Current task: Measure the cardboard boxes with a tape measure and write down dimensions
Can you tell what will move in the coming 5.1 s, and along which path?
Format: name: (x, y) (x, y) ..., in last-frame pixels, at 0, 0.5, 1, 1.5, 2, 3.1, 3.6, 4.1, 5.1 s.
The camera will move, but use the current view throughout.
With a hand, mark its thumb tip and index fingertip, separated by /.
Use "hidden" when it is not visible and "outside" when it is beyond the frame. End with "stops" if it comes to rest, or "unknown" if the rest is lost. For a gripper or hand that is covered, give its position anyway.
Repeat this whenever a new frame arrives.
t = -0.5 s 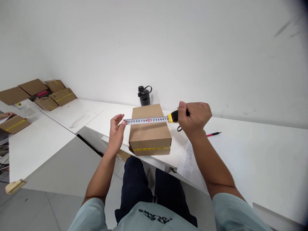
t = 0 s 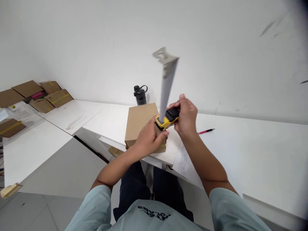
yellow and black tape measure: (168, 119) (153, 144) (148, 131) (163, 107) (170, 105) (154, 120) (150, 125) (150, 125) (141, 138)
left hand: (170, 134)/(161, 117) (142, 126)/(159, 132) unknown
right hand: (183, 91)/(178, 106) (157, 168)/(144, 125) (144, 148)/(137, 118) (157, 111)/(161, 98) (171, 103)/(170, 95) (149, 125)/(148, 110) (145, 129)/(144, 116) (144, 129)/(145, 116) (135, 144)/(135, 128)

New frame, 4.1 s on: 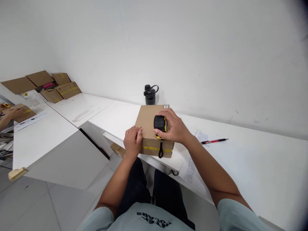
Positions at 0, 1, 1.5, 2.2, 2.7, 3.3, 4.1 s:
cardboard box with yellow tape: (154, 131) (156, 124) (156, 126) (154, 126) (156, 125) (157, 124) (158, 124)
yellow and black tape measure: (161, 126) (152, 139) (146, 148) (155, 136) (149, 143) stops
left hand: (139, 131)/(142, 130) (139, 128)/(143, 128) (139, 128)/(142, 128) (139, 128)/(142, 127) (139, 127)/(143, 127) (140, 123)/(141, 127) (172, 110)/(166, 104)
right hand: (154, 130)/(156, 116) (144, 144)/(147, 128) (140, 153)/(141, 135) (151, 138)/(152, 122) (143, 149)/(146, 133) (144, 147)/(149, 132) (141, 149)/(145, 134)

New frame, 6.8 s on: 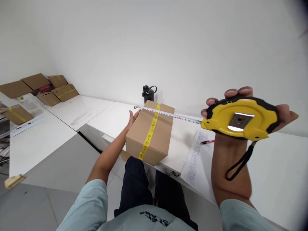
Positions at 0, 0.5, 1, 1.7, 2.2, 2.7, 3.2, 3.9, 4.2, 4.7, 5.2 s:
cardboard box with yellow tape: hidden (152, 138) (153, 138) (154, 137) (154, 136) (154, 136) (154, 136) (153, 136) (154, 137) (161, 142) (161, 142)
yellow and black tape measure: (241, 119) (249, 125) (258, 131) (253, 128) (239, 130) (237, 122) (228, 118) (222, 123) (225, 128) (201, 124) (202, 128)

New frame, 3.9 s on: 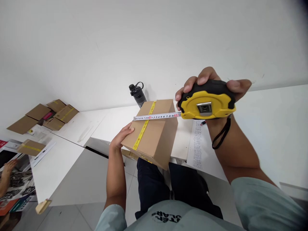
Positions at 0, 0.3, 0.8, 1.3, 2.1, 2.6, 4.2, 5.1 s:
cardboard box with yellow tape: (150, 133) (150, 133) (157, 136) (157, 136) (162, 136) (163, 132) (157, 132) (157, 131)
yellow and black tape measure: (206, 101) (209, 107) (186, 109) (189, 112) (184, 143) stops
left hand: (135, 128)/(139, 120) (136, 128)/(140, 120) (141, 128)/(146, 121) (142, 128)/(143, 115) (161, 123)/(160, 122) (163, 123)/(160, 126) (158, 121)/(159, 114) (160, 115)/(161, 115)
right hand: (228, 85)/(203, 84) (238, 91)/(210, 95) (199, 99)/(180, 96) (195, 107)/(178, 102) (151, 115)/(153, 116) (150, 116)/(157, 119) (165, 117)/(167, 119) (164, 114)/(168, 114)

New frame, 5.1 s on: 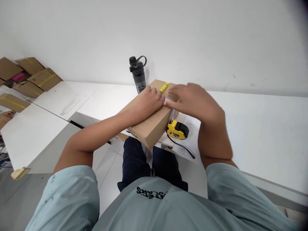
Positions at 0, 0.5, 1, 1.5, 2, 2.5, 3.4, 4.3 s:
cardboard box with yellow tape: (151, 116) (151, 116) (149, 119) (141, 121) (141, 121) (141, 120) (144, 118) (140, 118)
yellow and black tape measure: (177, 130) (177, 130) (176, 130) (186, 130) (173, 127) (166, 126) (161, 122) (167, 115)
left hand: (158, 100)/(158, 101) (157, 99)/(158, 101) (155, 98)/(157, 100) (143, 98)/(145, 98) (125, 98)/(129, 102) (135, 94)/(131, 102) (140, 98)/(134, 105) (134, 94)/(128, 87)
right hand: (164, 99)/(167, 100) (226, 81)/(215, 63) (176, 131)/(179, 124) (185, 130)/(188, 119) (170, 122)/(173, 113) (162, 117)/(164, 111) (160, 113)/(161, 108) (168, 105)/(171, 99)

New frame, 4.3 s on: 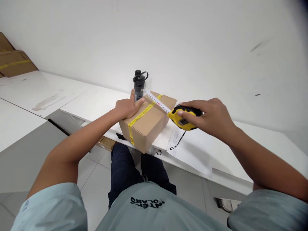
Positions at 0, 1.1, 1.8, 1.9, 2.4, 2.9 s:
cardboard box with yellow tape: (147, 121) (158, 113) (167, 109) (168, 108) stops
yellow and black tape measure: (185, 117) (226, 133) (231, 133) stops
red and black pen: (194, 123) (194, 123) (191, 122) (189, 116) (205, 122) (201, 120)
left hand: (145, 100)/(134, 93) (161, 97)/(150, 101) (177, 99)/(170, 101) (177, 98)/(171, 100) (176, 98)/(174, 93) (180, 98)/(177, 92)
right hand: (181, 111)/(179, 108) (222, 124)/(227, 130) (196, 121)/(191, 120) (196, 118)/(193, 117) (188, 117)/(186, 123) (184, 121)/(190, 127)

